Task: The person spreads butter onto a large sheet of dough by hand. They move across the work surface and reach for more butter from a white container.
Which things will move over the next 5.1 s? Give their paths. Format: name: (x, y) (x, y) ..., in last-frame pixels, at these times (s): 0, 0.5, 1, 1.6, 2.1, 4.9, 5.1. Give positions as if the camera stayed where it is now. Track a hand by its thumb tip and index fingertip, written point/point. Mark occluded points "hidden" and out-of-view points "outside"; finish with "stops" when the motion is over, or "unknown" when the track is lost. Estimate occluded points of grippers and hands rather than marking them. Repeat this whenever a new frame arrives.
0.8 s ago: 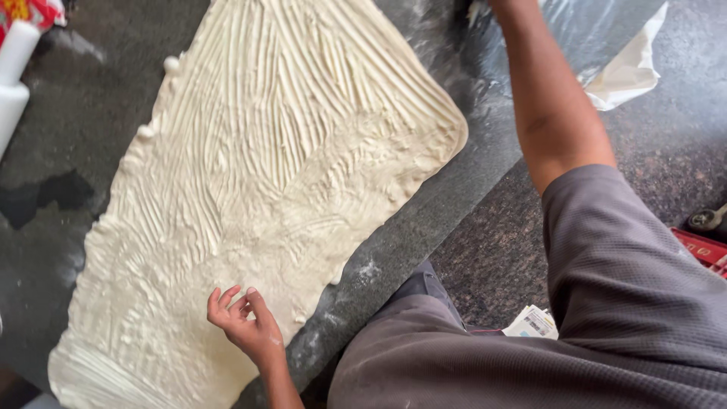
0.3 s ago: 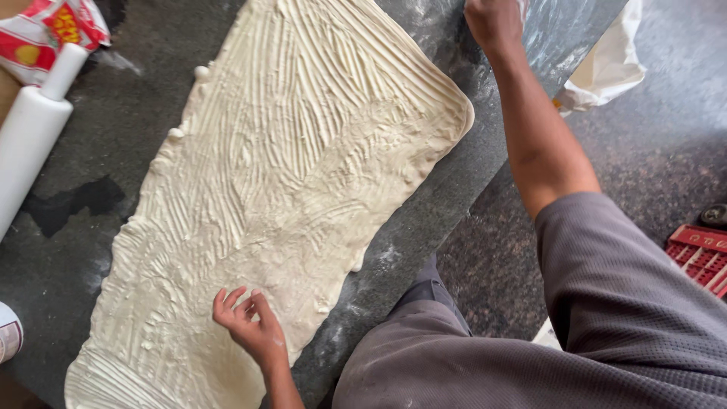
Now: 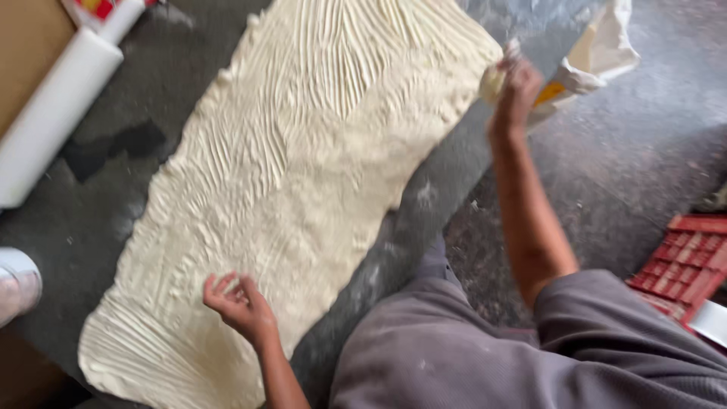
pale yellow lump of butter: (493, 83) (299, 261) (323, 199) (365, 184) (261, 315) hidden (211, 389)
left hand: (242, 280)/(208, 279) (197, 349)/(176, 351) (193, 367)/(172, 373) outside outside outside (173, 408)/(164, 408)
right hand: (508, 59)/(499, 77) (298, 216)/(309, 245) (326, 170)/(321, 159) (374, 173)/(366, 170) (251, 297)/(265, 302) unknown

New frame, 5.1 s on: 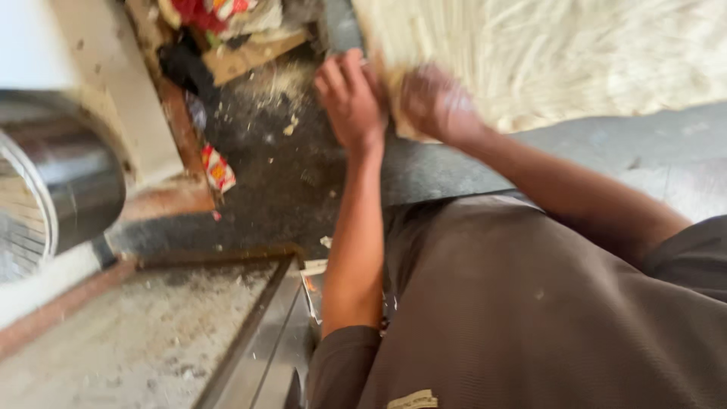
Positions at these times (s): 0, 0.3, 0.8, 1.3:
pale yellow lump of butter: (399, 89) (491, 137) hidden hidden
left hand: (364, 69)/(357, 60) (369, 80)/(366, 73) (345, 86)/(339, 80) (530, 58)/(533, 45)
right hand: (421, 79)/(414, 77) (488, 137)/(488, 132) (698, 79)/(703, 85) (611, 118)/(618, 108)

